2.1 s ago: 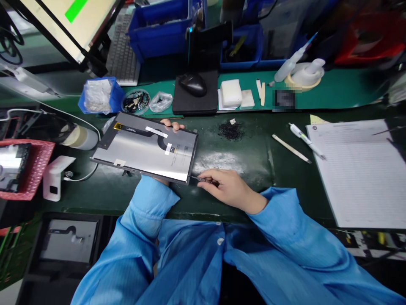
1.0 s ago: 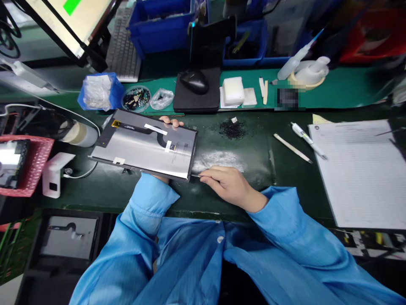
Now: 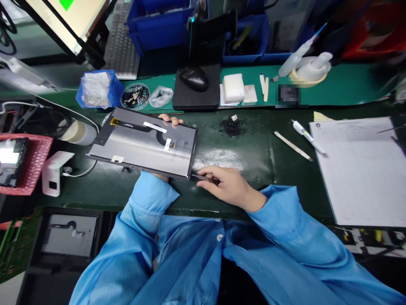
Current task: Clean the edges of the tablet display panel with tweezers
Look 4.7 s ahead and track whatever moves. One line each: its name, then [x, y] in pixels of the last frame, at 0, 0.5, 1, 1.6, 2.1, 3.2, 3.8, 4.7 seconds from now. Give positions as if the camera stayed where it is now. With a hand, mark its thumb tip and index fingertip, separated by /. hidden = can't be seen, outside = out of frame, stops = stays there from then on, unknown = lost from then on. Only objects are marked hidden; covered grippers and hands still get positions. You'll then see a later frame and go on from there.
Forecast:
metal tweezers: [201, 177] [201, 178] [201, 177] [200, 178] [201, 179] [201, 179] [200, 179] [212, 162]
right hand: [199, 180]/[197, 178] [199, 181]/[196, 178] [200, 180]/[196, 179] [200, 180]/[196, 180] [199, 181]/[196, 179] [199, 182]/[196, 182] [200, 181]/[195, 182] [212, 164]/[204, 164]

